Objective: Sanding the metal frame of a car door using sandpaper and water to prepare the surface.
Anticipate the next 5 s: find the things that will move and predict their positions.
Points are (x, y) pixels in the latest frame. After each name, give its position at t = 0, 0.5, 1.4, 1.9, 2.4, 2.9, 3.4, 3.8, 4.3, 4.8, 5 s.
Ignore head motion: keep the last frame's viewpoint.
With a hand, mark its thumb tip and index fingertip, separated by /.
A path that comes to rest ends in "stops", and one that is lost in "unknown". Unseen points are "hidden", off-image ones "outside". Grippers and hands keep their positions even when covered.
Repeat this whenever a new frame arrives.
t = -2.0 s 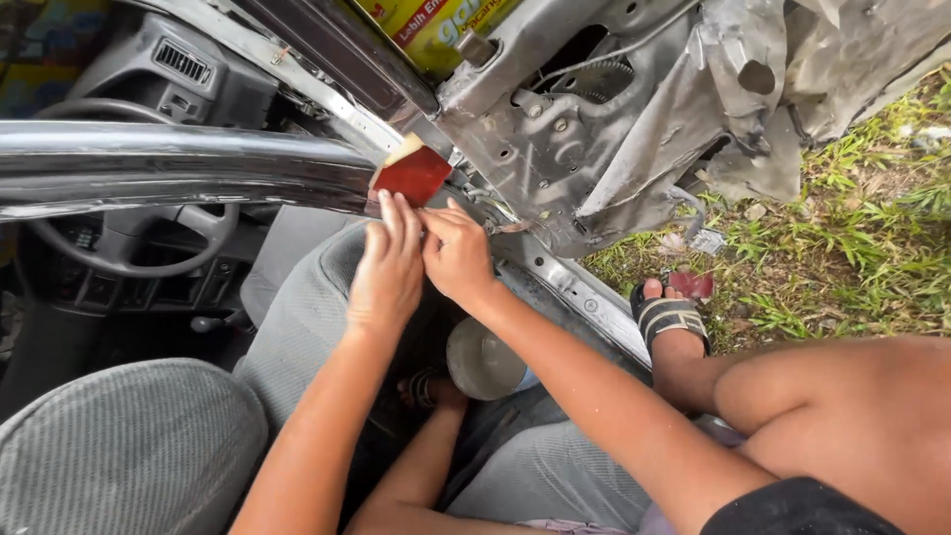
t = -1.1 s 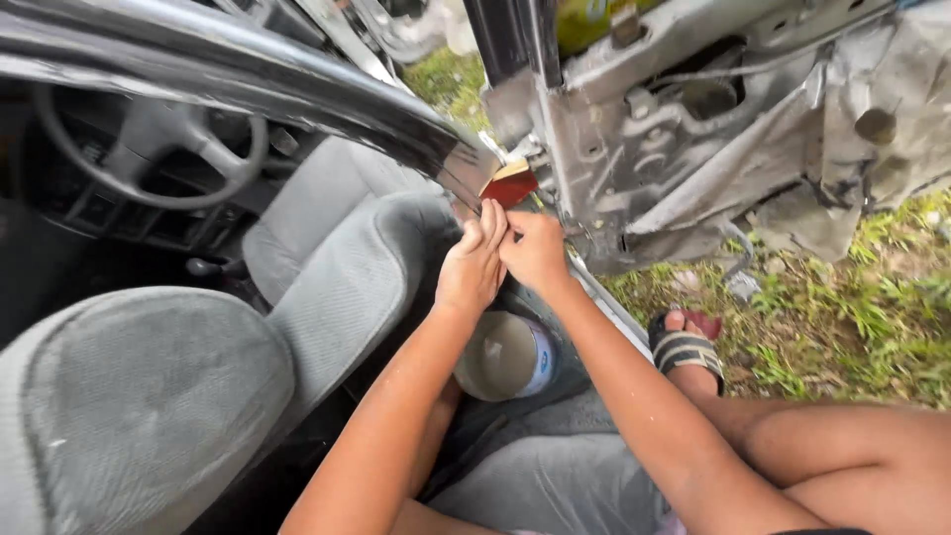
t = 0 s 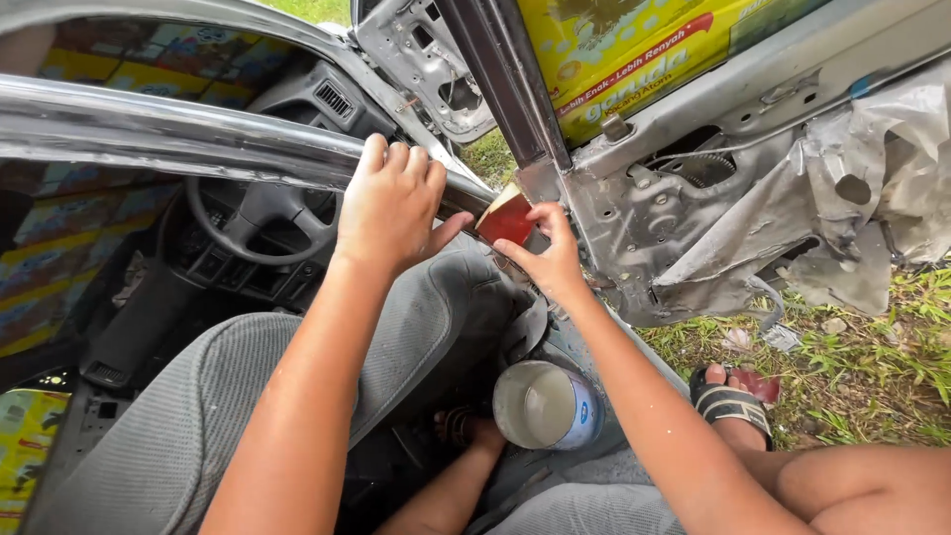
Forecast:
red folded sandpaper with pale backing: (507, 218) (512, 222) (505, 224) (512, 227) (522, 234) (525, 235) (536, 250) (540, 252) (540, 232) (555, 261) (558, 251)
left hand: (467, 219)/(427, 174) (477, 192)/(425, 183) (477, 183)/(425, 188) (474, 181)/(423, 185) (476, 179)/(426, 189) (473, 175)/(423, 185) (473, 173)/(422, 187) (507, 234)/(510, 227) (521, 284)/(528, 255) (554, 312)/(554, 287) (545, 305)/(549, 275)
right hand: (495, 245)/(528, 216) (492, 236)/(510, 203) (479, 231)/(494, 217) (489, 235)/(496, 221) (498, 245)/(516, 234) (502, 247)/(520, 235) (515, 260)/(543, 249) (519, 255)/(542, 240) (537, 251)/(553, 225) (569, 278)/(556, 263) (565, 274)/(555, 255)

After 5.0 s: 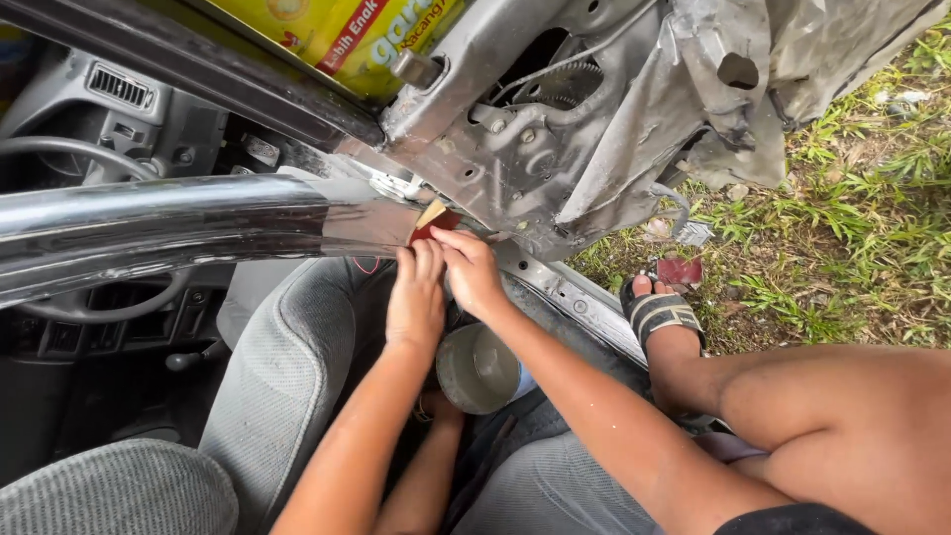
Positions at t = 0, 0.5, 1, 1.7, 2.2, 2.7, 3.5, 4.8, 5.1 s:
red folded sandpaper with pale backing: (434, 223) (397, 230) (438, 234) (427, 235) (400, 249) (390, 224) (375, 222) (493, 279) (489, 260)
left hand: (439, 289)/(433, 253) (356, 293)/(343, 245) (345, 279)/(346, 214) (341, 241)/(345, 205) (332, 225)/(336, 210) (324, 214)/(333, 177) (316, 214)/(329, 170) (327, 214)/(328, 208) (337, 222)/(329, 204)
right hand: (449, 248)/(431, 229) (389, 259)/(417, 226) (427, 203)/(441, 207) (419, 190)/(406, 185) (404, 184)/(380, 203) (354, 193)/(398, 189) (335, 213)/(385, 210) (505, 264)/(507, 268) (479, 262)/(479, 260)

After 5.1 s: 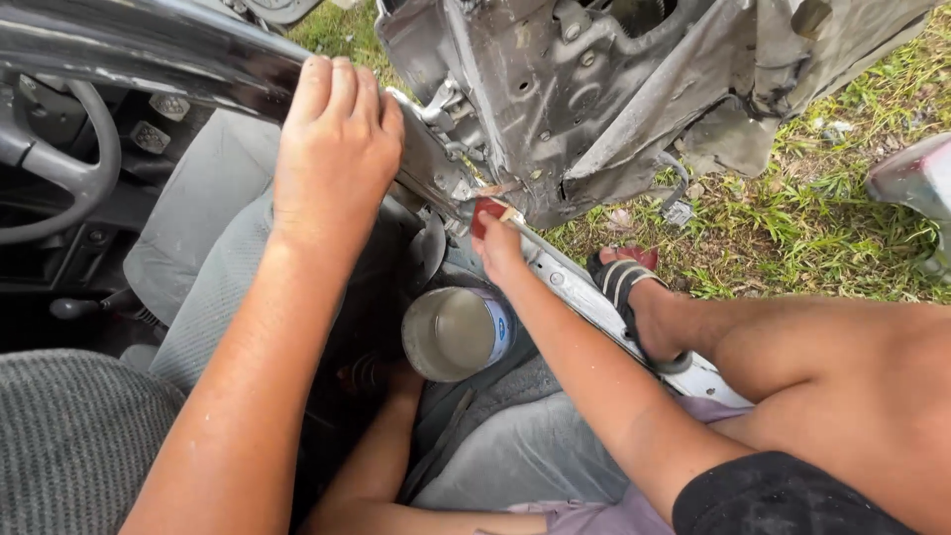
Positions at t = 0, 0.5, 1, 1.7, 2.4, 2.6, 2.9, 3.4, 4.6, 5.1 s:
left hand: (382, 114)/(373, 93) (507, 281)/(507, 250) (521, 249)/(507, 240) (497, 236)/(484, 228) (492, 228)/(478, 234) (491, 227)/(483, 228) (487, 230)/(482, 229) (484, 252)/(481, 245) stops
right hand: (481, 216)/(477, 216) (459, 226)/(468, 218) (478, 217)/(475, 217) (476, 223)/(467, 212) (469, 234)/(478, 244) (472, 225)/(480, 238) (471, 229)/(484, 240) (473, 225)/(461, 220) (475, 222)/(466, 213) (476, 224)/(461, 210)

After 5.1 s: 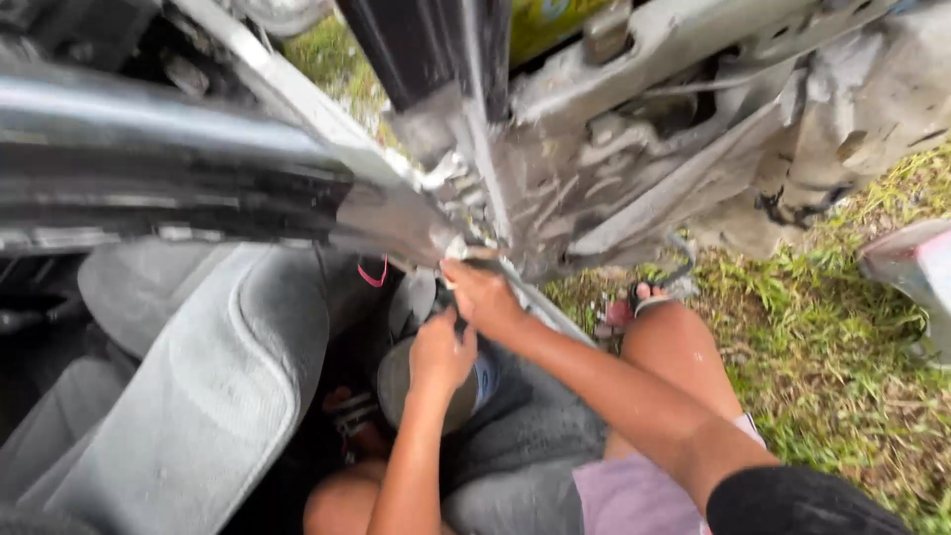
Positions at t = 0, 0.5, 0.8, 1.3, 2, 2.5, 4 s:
red folded sandpaper with pale backing: hidden hidden (452, 287) (453, 287) (450, 281) (455, 284) (468, 269)
left hand: (471, 328)/(455, 313) (456, 312)/(449, 284) (460, 317)/(446, 286) (488, 301)/(460, 290) (468, 280)/(449, 288) (466, 287)/(447, 294) (460, 294)/(438, 298)
right hand: (459, 284)/(444, 268) (458, 285)/(442, 270) (460, 288)/(443, 274) (456, 288)/(442, 274) (449, 286)/(440, 268) (454, 289)/(446, 271) (471, 256)/(466, 268)

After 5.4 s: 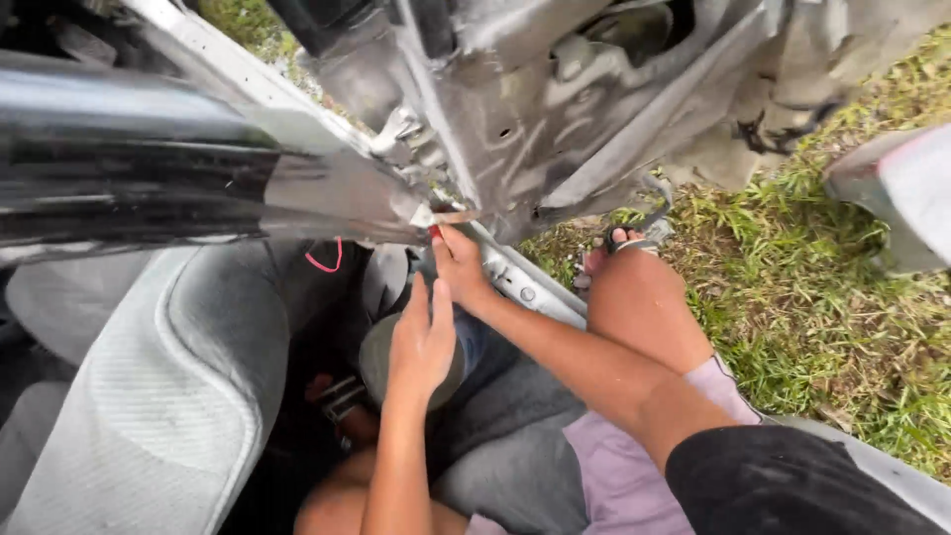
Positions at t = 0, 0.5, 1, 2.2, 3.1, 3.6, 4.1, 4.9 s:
red folded sandpaper with pale backing: (437, 233) (443, 232) hidden hidden hidden (467, 242) (492, 254) (479, 239)
left hand: (437, 276)/(417, 278) (440, 280)/(417, 280) (452, 268)/(427, 266) (449, 283)/(424, 273) (454, 301)/(424, 295) (435, 294)/(406, 288) (438, 295)/(409, 289) (450, 300)/(419, 291)
right hand: (437, 238)/(433, 253) (421, 232)/(441, 222) (430, 264)/(432, 255) (439, 250)/(431, 240) (456, 257)/(438, 231) (475, 274)/(452, 248) (500, 266)/(472, 254) (479, 278)/(466, 250)

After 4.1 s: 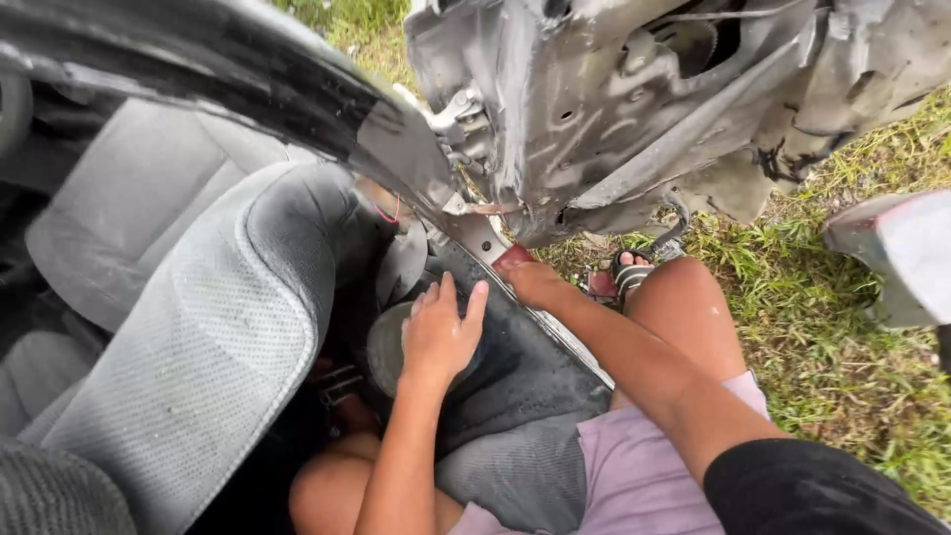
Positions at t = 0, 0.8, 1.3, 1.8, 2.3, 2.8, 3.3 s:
red folded sandpaper with pale backing: (513, 262) (504, 245) (512, 248) (505, 257) (511, 260) (456, 325) (410, 343)
left hand: (480, 281)/(446, 275) (489, 288)/(454, 279) (490, 294)/(455, 286) (485, 289)/(446, 280) (478, 286)/(441, 278) (456, 332)/(425, 304) (396, 371)/(372, 353)
right hand: (519, 275)/(494, 259) (500, 282)/(490, 254) (500, 275)/(493, 250) (497, 285)/(484, 264) (508, 279)/(516, 248) (457, 331)/(455, 315) (426, 349)/(426, 341)

